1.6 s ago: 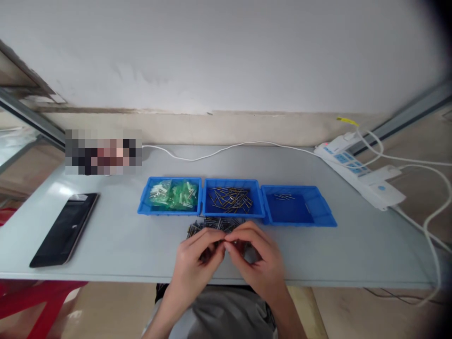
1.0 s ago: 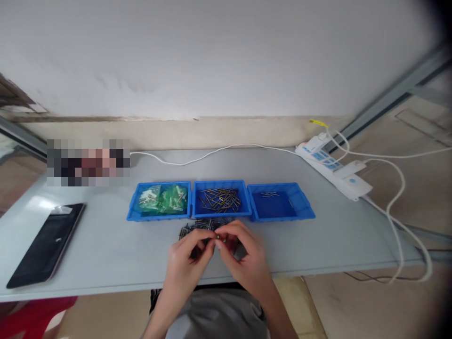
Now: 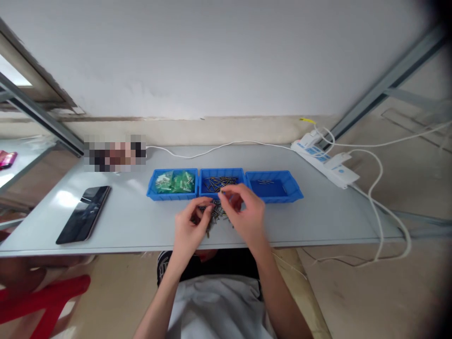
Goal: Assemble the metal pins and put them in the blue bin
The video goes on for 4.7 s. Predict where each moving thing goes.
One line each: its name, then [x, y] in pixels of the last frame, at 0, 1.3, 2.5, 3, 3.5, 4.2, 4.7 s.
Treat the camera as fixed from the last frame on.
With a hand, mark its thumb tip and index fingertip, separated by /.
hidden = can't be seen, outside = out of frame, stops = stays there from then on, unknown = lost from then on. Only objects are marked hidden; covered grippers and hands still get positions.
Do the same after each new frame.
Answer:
metal pin with brass tip: hidden [233, 221] [240, 219] [223, 213] [219, 213] [219, 211] [217, 209]
left hand: [210, 209]/[212, 204] [206, 204]/[210, 208] [206, 205]/[211, 208] [219, 216]/[225, 212] [214, 212]/[219, 212] [213, 213]/[217, 214] [213, 211]/[216, 211]
right hand: [220, 197]/[219, 197] [238, 221]/[234, 222] [247, 219]/[246, 223] [227, 216]/[227, 215] [224, 217]/[219, 212] [222, 213]/[219, 210] [221, 208]/[218, 207]

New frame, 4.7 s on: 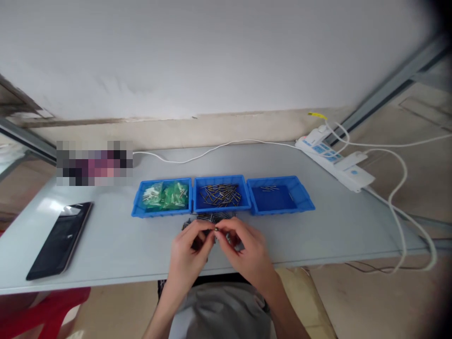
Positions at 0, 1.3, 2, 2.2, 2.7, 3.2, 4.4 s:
metal pin with brass tip: hidden hidden hidden hidden hidden [232, 236] [220, 230]
left hand: [211, 230]/[214, 230] [216, 233]/[223, 231] [212, 232]/[218, 230] [212, 233]/[217, 232] [199, 224]/[204, 220] [202, 224]/[207, 225] [212, 233]/[217, 233]
right hand: [220, 229]/[217, 229] [226, 231]/[228, 238] [221, 236]/[219, 232] [220, 235]/[219, 233] [231, 214]/[227, 210] [235, 236]/[232, 238] [224, 234]/[218, 228]

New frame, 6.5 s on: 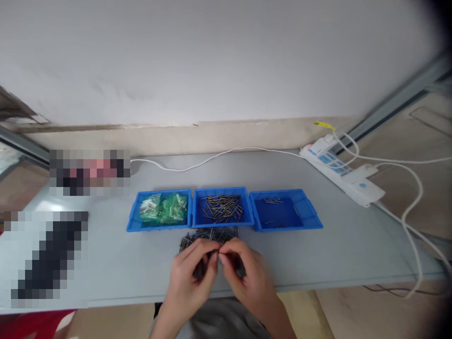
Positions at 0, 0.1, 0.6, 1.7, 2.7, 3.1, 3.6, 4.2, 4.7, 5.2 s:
metal pin with brass tip: [219, 251] [222, 247] [221, 249] [226, 244] [216, 256] [211, 262] [210, 263] [218, 254] [221, 247] [225, 249]
left hand: [214, 252]/[222, 250] [216, 253]/[225, 250] [214, 251]/[220, 253] [78, 256]/[44, 243] [213, 260]/[220, 259] [210, 260]/[214, 263] [210, 260]/[211, 265] [212, 258]/[216, 257] [211, 254]/[216, 246] [216, 247]/[222, 249]
right hand: [225, 254]/[222, 256] [225, 253]/[222, 253] [225, 254]/[220, 247] [228, 249]/[226, 248] [222, 261]/[216, 262] [218, 266]/[215, 267] [215, 264]/[214, 269] [220, 257]/[220, 260] [223, 248]/[222, 250] [227, 250]/[224, 252]

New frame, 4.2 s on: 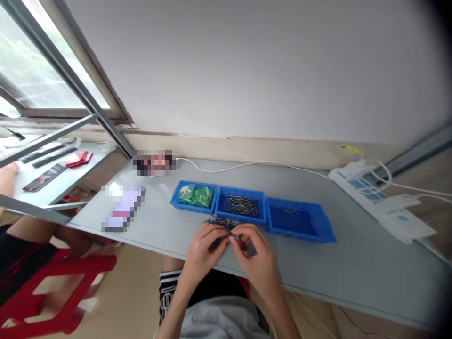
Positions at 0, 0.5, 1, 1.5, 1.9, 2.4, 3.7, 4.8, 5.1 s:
metal pin with brass tip: hidden hidden hidden hidden hidden [239, 241] [236, 232] stops
left hand: [227, 238]/[230, 239] [226, 236]/[231, 231] [231, 231]/[235, 233] [226, 228]/[230, 229] [202, 218]/[205, 222] [212, 220]/[216, 224] [231, 231]/[236, 232] stops
right hand: [233, 238]/[233, 238] [237, 233]/[236, 232] [239, 234]/[237, 233] [242, 234]/[240, 231] [249, 224]/[244, 220] [244, 243]/[241, 244] [243, 238]/[237, 230] [241, 235]/[237, 227] [239, 236]/[236, 228]

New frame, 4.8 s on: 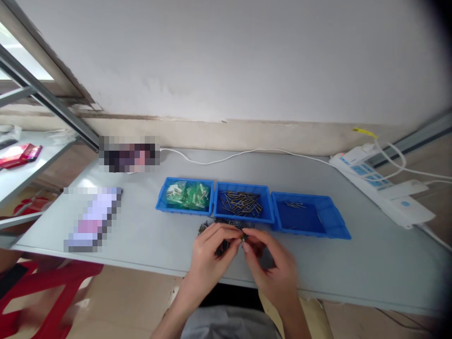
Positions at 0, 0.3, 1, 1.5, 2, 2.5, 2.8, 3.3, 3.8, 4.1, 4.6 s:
metal pin with brass tip: hidden hidden hidden hidden hidden [250, 246] [243, 238] [242, 238] [245, 241] [245, 238] [246, 242]
left hand: [238, 239]/[243, 241] [236, 239]/[242, 241] [237, 239]/[242, 241] [234, 237]/[241, 236] [220, 231]/[227, 230] [225, 232]/[232, 233] [235, 237]/[242, 232] [238, 240]/[243, 239] [241, 243]/[246, 242] stops
right hand: [247, 243]/[243, 233] [246, 243]/[242, 235] [245, 243]/[240, 240] [250, 242]/[247, 239] [253, 236]/[248, 230] [256, 248]/[253, 252] [252, 243]/[249, 242] [246, 243]/[243, 241] [247, 245]/[244, 242] [249, 242]/[246, 236] [250, 248]/[247, 239]

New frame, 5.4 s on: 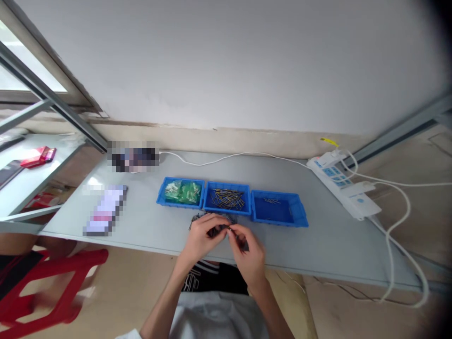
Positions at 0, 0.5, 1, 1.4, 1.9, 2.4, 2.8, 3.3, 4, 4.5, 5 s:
metal pin with brass tip: hidden hidden [230, 228] [229, 223] [229, 224] [222, 223] [222, 225] [219, 227] [222, 224] stops
left hand: [226, 228]/[230, 225] [212, 219]/[220, 222] [213, 219]/[221, 222] [219, 224]/[226, 222] [224, 225]/[227, 228] [220, 225]/[220, 226] [220, 227]/[222, 227] [218, 226]/[219, 228] [219, 224]/[222, 224] stops
right hand: [232, 232]/[229, 230] [232, 216]/[231, 211] [234, 230]/[234, 230] [232, 227]/[232, 228] [232, 226]/[232, 225] [226, 227]/[222, 226] [225, 229]/[219, 227] [231, 229]/[229, 233] [234, 228]/[230, 230] [238, 227]/[235, 228] [225, 229]/[222, 228]

